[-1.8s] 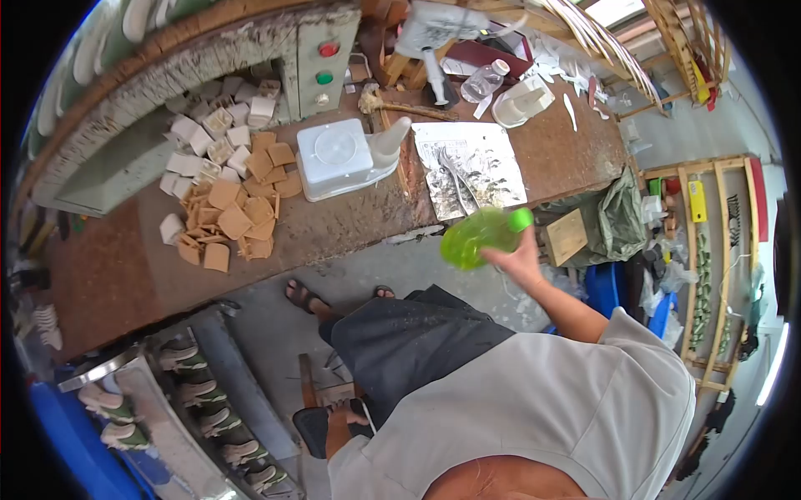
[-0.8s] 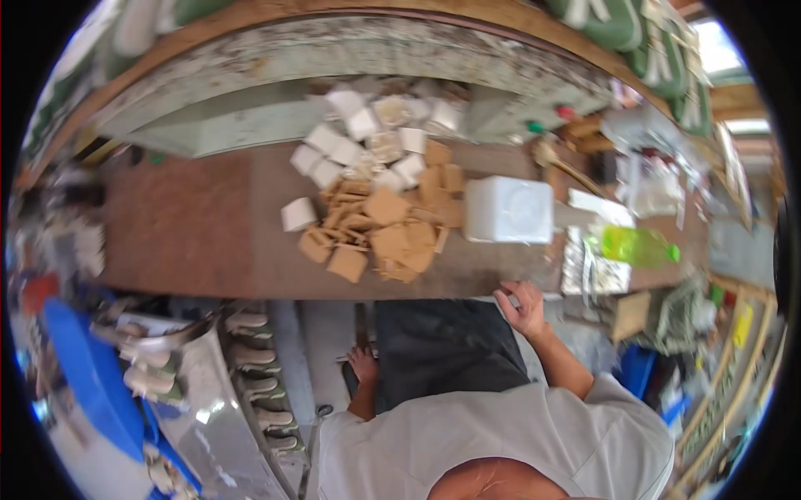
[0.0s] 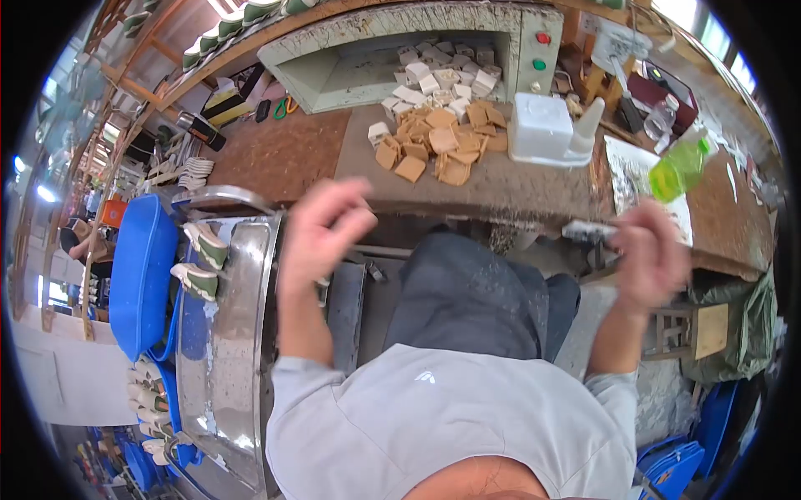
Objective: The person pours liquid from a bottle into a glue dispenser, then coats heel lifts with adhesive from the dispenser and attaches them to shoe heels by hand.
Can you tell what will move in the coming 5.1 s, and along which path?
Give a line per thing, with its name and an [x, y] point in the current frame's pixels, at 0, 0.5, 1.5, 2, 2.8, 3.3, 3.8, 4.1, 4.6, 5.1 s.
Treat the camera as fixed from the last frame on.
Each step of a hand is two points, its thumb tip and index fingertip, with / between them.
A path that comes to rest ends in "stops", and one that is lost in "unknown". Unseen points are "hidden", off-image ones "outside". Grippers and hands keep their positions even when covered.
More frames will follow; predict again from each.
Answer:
green plastic bottle: [677, 171] [677, 171] [677, 171] [677, 171] [677, 171] [677, 171] [674, 167] [610, 193] [568, 198] [563, 192]
green bottle cap: [705, 145] [705, 145] [705, 145] [705, 145] [705, 145] [705, 145] [709, 144] [652, 149] hidden hidden

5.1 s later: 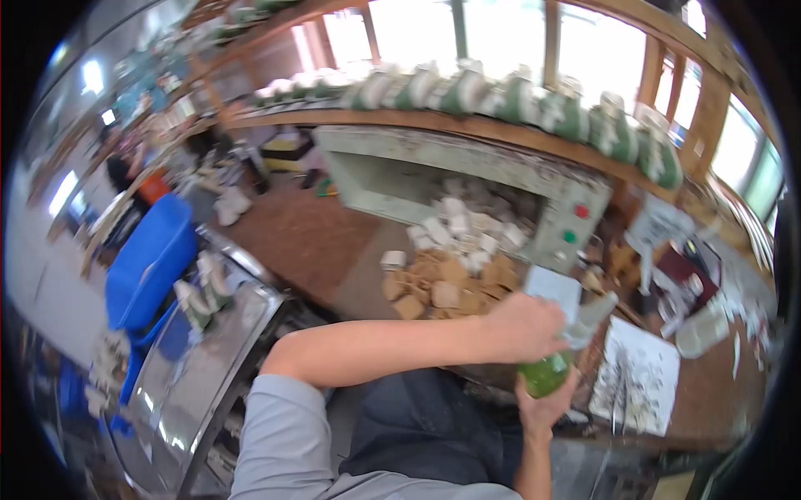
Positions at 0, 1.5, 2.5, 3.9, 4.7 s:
green plastic bottle: [544, 371] [555, 382] [618, 427] [597, 391] [601, 390]
green bottle cap: hidden hidden [693, 359] [646, 383] [646, 383]
white plastic glue dispenser: [557, 296] [557, 296] [557, 296] [551, 311] [539, 310]
left hand: [559, 349]/[547, 330] [597, 386]/[583, 363] [699, 377]/[694, 357] [533, 345]/[532, 272] [502, 263]/[515, 260]
right hand: [523, 376]/[568, 361] [529, 386]/[582, 368] [614, 431]/[652, 428] [576, 382]/[618, 353] [575, 377]/[610, 337]

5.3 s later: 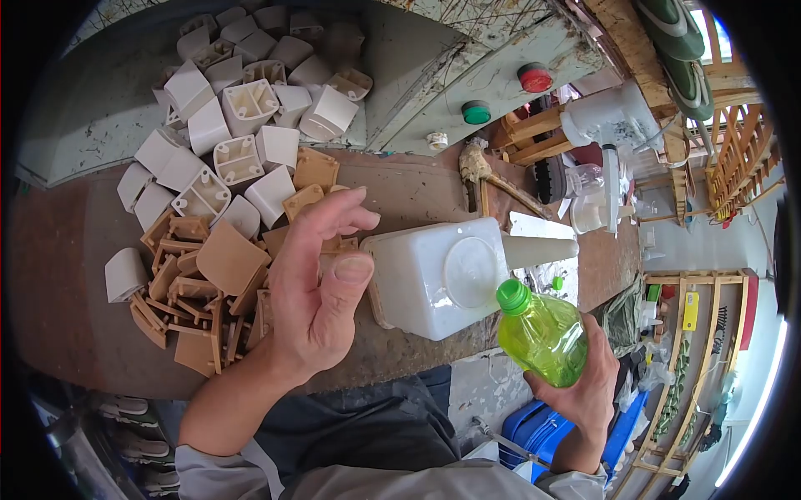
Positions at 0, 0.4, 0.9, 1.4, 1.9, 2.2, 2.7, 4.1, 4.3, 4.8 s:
green plastic bottle: [542, 335] [541, 334] [542, 332] [543, 333] [542, 332] [542, 333] [539, 331] [612, 355] [614, 357] [618, 376]
green bottle cap: [557, 282] [557, 282] [557, 282] [557, 282] [557, 282] [557, 282] [557, 282] [609, 301] [658, 347] [664, 373]
right hand: [536, 373]/[580, 313] [535, 370]/[580, 310] [539, 372]/[582, 307] [539, 373]/[582, 308] [538, 370]/[580, 307] [538, 371]/[580, 307] [527, 374]/[570, 308] [597, 366]/[617, 352] [596, 369]/[619, 355] [600, 390]/[624, 369]

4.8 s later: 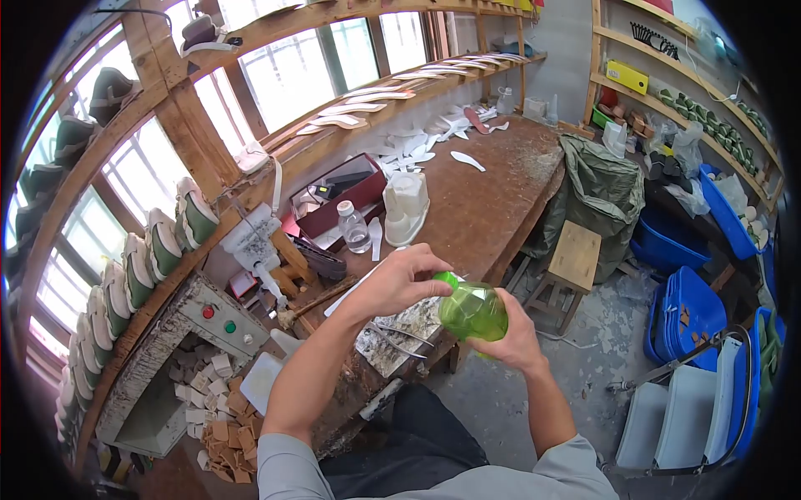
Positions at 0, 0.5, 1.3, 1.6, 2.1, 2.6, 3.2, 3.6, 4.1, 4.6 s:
green plastic bottle: [473, 311] [442, 290] [426, 277] [447, 225] stops
green bottle cap: [442, 278] [409, 259] [400, 232] [453, 186] [443, 192] stops
pile of tan heel lifts: [230, 442] [230, 442] [230, 442] [230, 442] [230, 442] [230, 442] [230, 442] [228, 423] stops
left hand: [447, 293]/[449, 274] [408, 261]/[409, 250] [376, 274]/[364, 241] [261, 402]/[244, 374] [297, 429]/[262, 418] [297, 410]/[264, 403] [268, 479]/[218, 467] [257, 445]/[211, 438] [209, 459]/[189, 443] [213, 474]/[194, 468]
right hand: [471, 341]/[491, 291] [442, 321]/[465, 271] [419, 292]/[445, 249] [436, 230]/[462, 214] [318, 390]/[320, 357] [314, 378]/[310, 344] [281, 463]/[262, 441] [258, 442]/[235, 423] [243, 425]/[237, 415] [215, 419]/[208, 413]

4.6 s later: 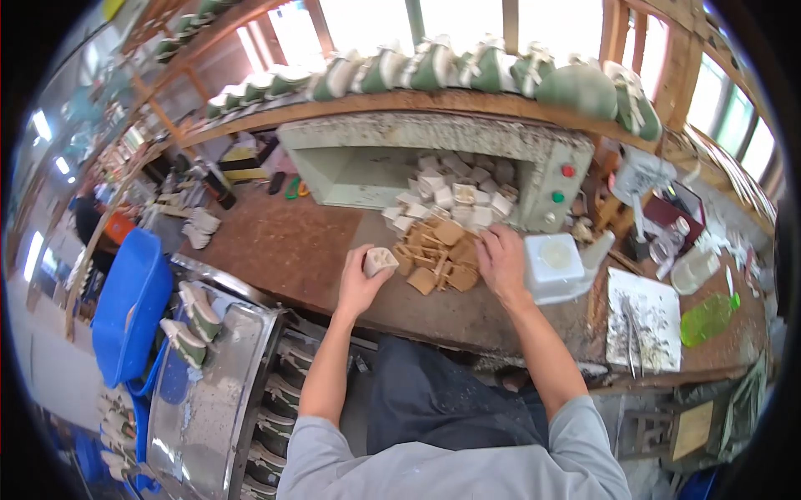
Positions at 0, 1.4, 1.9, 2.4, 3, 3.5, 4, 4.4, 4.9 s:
white block shoe heel: [379, 261] [486, 316] [486, 316] [486, 317] [491, 343] stops
tan heel lift: hidden [536, 322] [538, 323] [570, 269] [554, 250] [553, 249] [554, 250] [565, 241] [564, 245]
left hand: [393, 274]/[377, 250] outside unknown
right hand: [480, 244]/[482, 233] [538, 336]/[544, 320] [540, 336]/[544, 322] [568, 293]/[574, 271] [559, 267]/[560, 247] [558, 266]/[559, 245] [559, 266]/[560, 246] [567, 259]/[570, 240] [565, 266]/[567, 243]

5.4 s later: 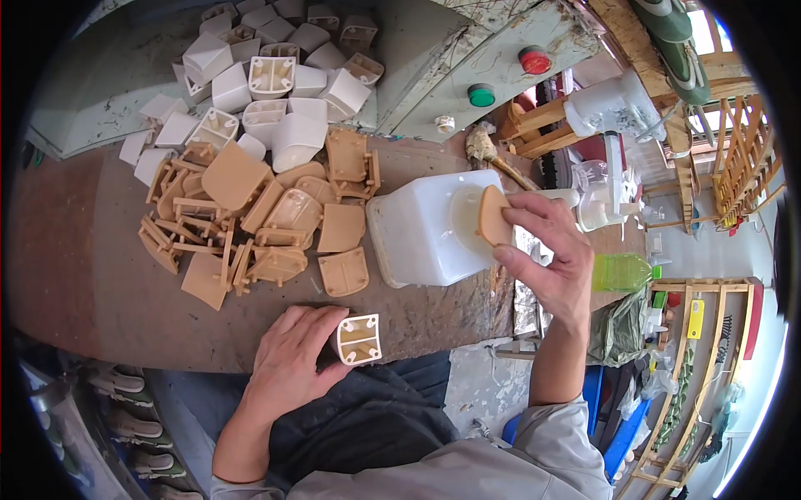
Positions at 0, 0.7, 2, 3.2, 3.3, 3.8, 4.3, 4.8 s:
white block shoe heel: [358, 340] [353, 337] [353, 340] [415, 451] [412, 450] [408, 469] [444, 477] [454, 467]
tan heel lift: [494, 217] [362, 342] [387, 382] outside outside outside outside outside
left hand: [346, 361]/[342, 309] [340, 363]/[343, 310] [368, 400]/[358, 356] [446, 495]/[465, 482] outside/[458, 484] outside outside outside
right hand: [499, 260]/[512, 216] [379, 368]/[372, 338] [387, 403]/[387, 336] outside/[498, 480] outside/[501, 487] outside outside outside/[519, 497]

